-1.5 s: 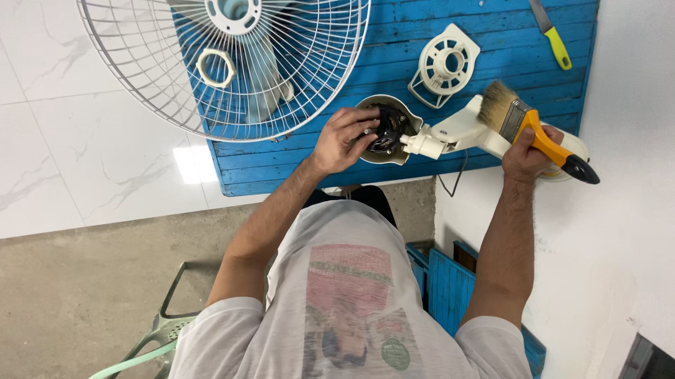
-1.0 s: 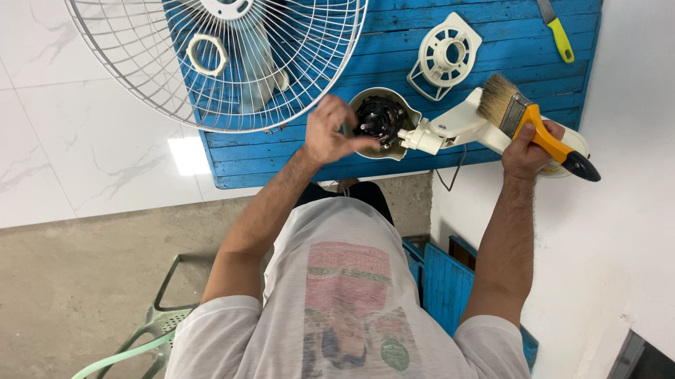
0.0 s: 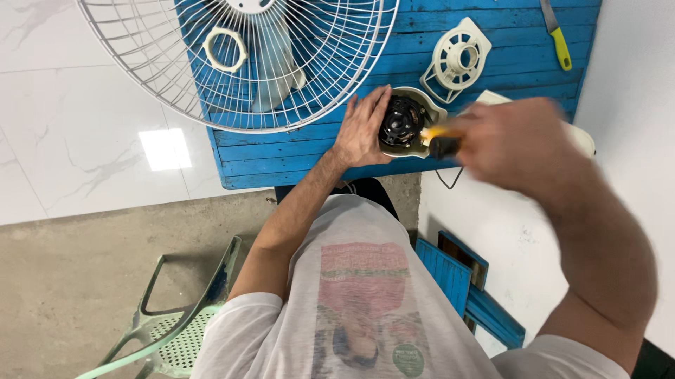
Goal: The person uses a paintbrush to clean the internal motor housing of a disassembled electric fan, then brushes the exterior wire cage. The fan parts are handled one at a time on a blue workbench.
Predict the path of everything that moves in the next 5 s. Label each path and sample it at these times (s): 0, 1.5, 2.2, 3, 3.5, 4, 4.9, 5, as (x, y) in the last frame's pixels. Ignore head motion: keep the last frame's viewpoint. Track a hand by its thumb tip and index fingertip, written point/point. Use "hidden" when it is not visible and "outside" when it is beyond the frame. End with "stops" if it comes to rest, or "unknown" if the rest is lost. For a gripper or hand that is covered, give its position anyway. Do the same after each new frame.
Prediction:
paintbrush with orange and black handle: (441, 138) (519, 119) (476, 146) (464, 151) (454, 136) (477, 83) (434, 48) (477, 71)
cream fan body with motor housing and base: (427, 126) (458, 136) (460, 124) (465, 122) (465, 118) (458, 118) (453, 135) (455, 131)
left hand: (397, 156)/(387, 88) (399, 152)/(391, 84) (401, 150)/(389, 80) (403, 149)/(388, 80) (401, 148)/(389, 80) (401, 131)/(358, 96) (396, 145)/(364, 114) (398, 144)/(365, 113)
right hand: (452, 143)/(449, 131) (494, 127)/(502, 95) (454, 155)/(470, 134) (454, 146)/(465, 122) (454, 135)/(467, 113) (456, 99)/(462, 79) (409, 67)/(418, 34) (437, 90)/(445, 54)

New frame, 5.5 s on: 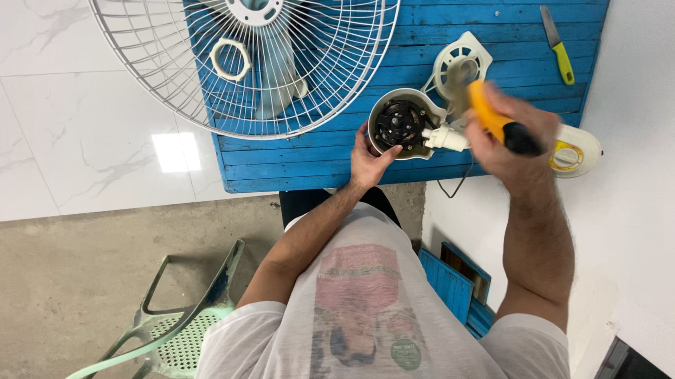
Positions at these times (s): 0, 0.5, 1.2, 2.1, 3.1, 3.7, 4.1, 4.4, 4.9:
paintbrush with orange and black handle: (485, 105) (435, 81) (528, 102) (477, 127) (527, 146) (508, 177) (511, 173) (546, 170) (444, 95)
cream fan body with motor housing and base: (454, 138) (452, 141) (460, 135) (455, 126) (453, 128) (449, 130) (439, 127) (435, 131) (457, 131)
left hand: (398, 148)/(370, 122) (397, 147)/(371, 122) (399, 147)/(371, 123) (397, 141)/(377, 120) (384, 134)/(372, 114) (372, 135)/(372, 130) (367, 133)/(365, 126) (369, 137)/(366, 125) (385, 133)/(363, 112)
right hand: (460, 122)/(472, 95) (433, 107)/(450, 100) (501, 106)/(512, 72) (468, 140)/(486, 115) (511, 152)/(532, 138) (507, 173)/(513, 157) (501, 178)/(515, 166) (528, 172)/(547, 156) (438, 108)/(437, 80)

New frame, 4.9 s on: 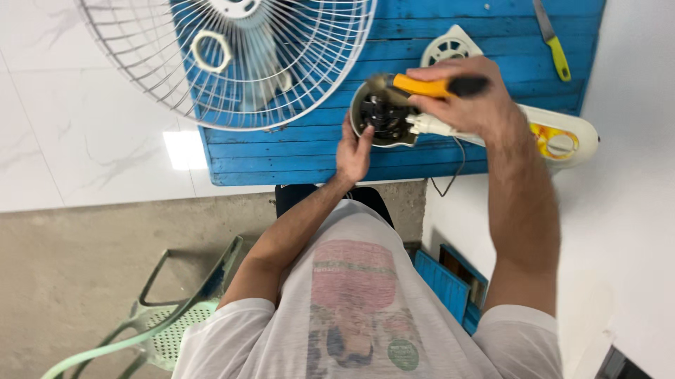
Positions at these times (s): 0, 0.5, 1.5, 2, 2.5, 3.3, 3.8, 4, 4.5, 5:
paintbrush with orange and black handle: (420, 86) (440, 39) (397, 125) (355, 98) (387, 109) (372, 128) (346, 127) (365, 124) (418, 139) (402, 151)
cream fan body with motor housing and base: (443, 126) (454, 123) (445, 117) (467, 119) (428, 120) (473, 116) (475, 115) (476, 115) (450, 119) (450, 121)
left hand: (370, 128)/(349, 107) (378, 129)/(346, 110) (382, 141)/(353, 114) (391, 141)/(353, 113) (394, 146)/(356, 113) (392, 148)/(358, 109) (395, 148)/(364, 108) (393, 149)/(361, 109) (394, 149)/(358, 110) (391, 150)/(356, 107)
right hand: (414, 100)/(413, 71) (429, 55)/(432, 30) (395, 137)/(393, 111) (345, 110)/(344, 84) (386, 120)/(374, 94) (388, 143)/(401, 135) (359, 137)/(372, 130) (396, 141)/(402, 131) (408, 155)/(397, 128) (408, 166)/(395, 140)

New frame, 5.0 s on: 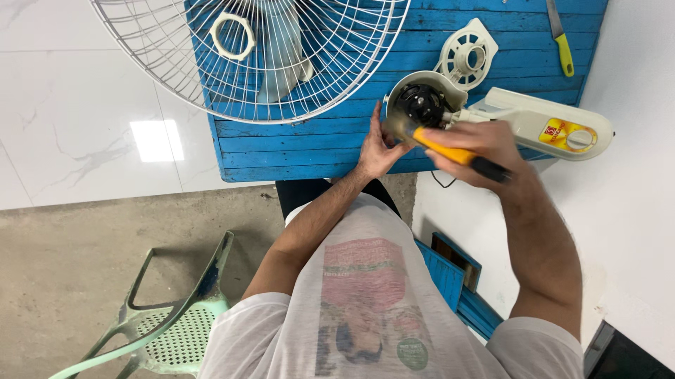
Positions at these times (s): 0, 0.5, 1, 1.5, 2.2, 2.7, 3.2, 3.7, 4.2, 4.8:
paintbrush with orange and black handle: (441, 146) (482, 89) (468, 92) (475, 84) (453, 90) (394, 101) (399, 92) (389, 114) (376, 129) (373, 128)
cream fan body with motor housing and base: (472, 115) (470, 122) (470, 127) (469, 124) (463, 127) (465, 122) (462, 120) (447, 127) (497, 106) (496, 105)
left hand: (412, 143)/(374, 99) (409, 141)/(371, 104) (408, 141)/(371, 105) (408, 141)/(372, 104) (404, 145)/(371, 107) (406, 145)/(374, 103) (406, 142)/(374, 104) (408, 142)/(382, 102) (407, 145)/(399, 124) (405, 148)/(394, 122)
right hand: (446, 161)/(436, 135) (465, 103)/(466, 80) (467, 98)/(475, 76) (466, 84)/(471, 63) (459, 105)/(447, 77) (412, 100)/(397, 101) (417, 108)/(399, 104) (409, 116)/(397, 116) (402, 126)/(391, 123) (398, 115)/(395, 118)

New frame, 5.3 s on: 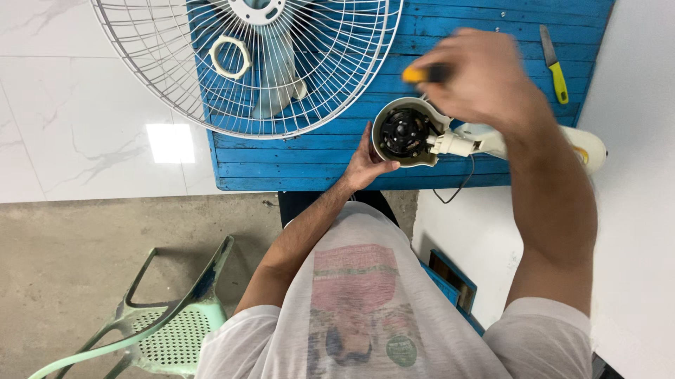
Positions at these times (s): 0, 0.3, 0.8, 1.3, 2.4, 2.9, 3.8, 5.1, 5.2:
paintbrush with orange and black handle: (422, 75) (464, 99) (471, 131) (524, 146) (476, 192) (538, 155) (501, 160) (493, 168) (481, 157)
cream fan body with motor housing and base: (466, 142) (458, 142) (459, 135) (452, 129) (460, 119) (449, 120) (449, 123) (462, 129) (451, 126)
left hand: (397, 163)/(367, 124) (395, 163)/(373, 119) (395, 160)/(374, 118) (394, 154)/(378, 116) (381, 139)/(372, 129) (373, 143)/(364, 134) (376, 149)/(365, 130) (377, 144)/(374, 136) (370, 142)/(370, 141)
right hand: (416, 86)/(408, 73) (457, 105)/(465, 101) (464, 130)/(470, 116) (502, 144)/(515, 129) (470, 189)/(481, 182) (519, 156)/(530, 151) (493, 161)/(502, 147) (477, 172)/(497, 139) (461, 160)/(485, 123)

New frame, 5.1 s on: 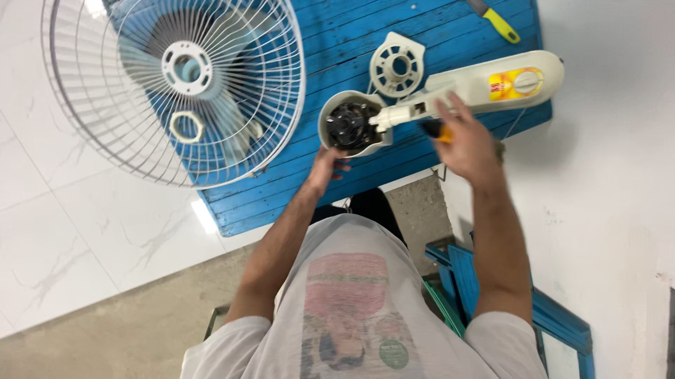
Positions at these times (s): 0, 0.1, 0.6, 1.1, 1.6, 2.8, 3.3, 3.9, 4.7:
paintbrush with orange and black handle: (448, 134) (432, 128) (433, 119) (537, 51) outside (495, 30) (355, 132) (358, 130) (351, 152)
cream fan body with motor housing and base: (413, 109) (404, 111) (416, 116) (522, 23) outside outside stops
white plastic ring nut: (187, 126) (187, 126) (187, 126) (187, 126) (187, 126) (187, 126) (187, 126) (193, 125) (308, 104)
left hand: (340, 152)/(340, 146) (335, 153)/(339, 151) (325, 141)/(329, 142) (407, 44)/(377, 26) (391, 86)/(365, 75) (385, 108)/(363, 99) (281, 159)/(266, 148) (209, 140)/(186, 110) (312, 134)/(307, 128)
right hand: (436, 143)/(440, 106) (415, 138)/(422, 96) (418, 131)/(419, 99) (504, 39)/(514, 34) outside outside (343, 113)/(354, 115) (357, 104)/(362, 110) (356, 135)/(360, 136)

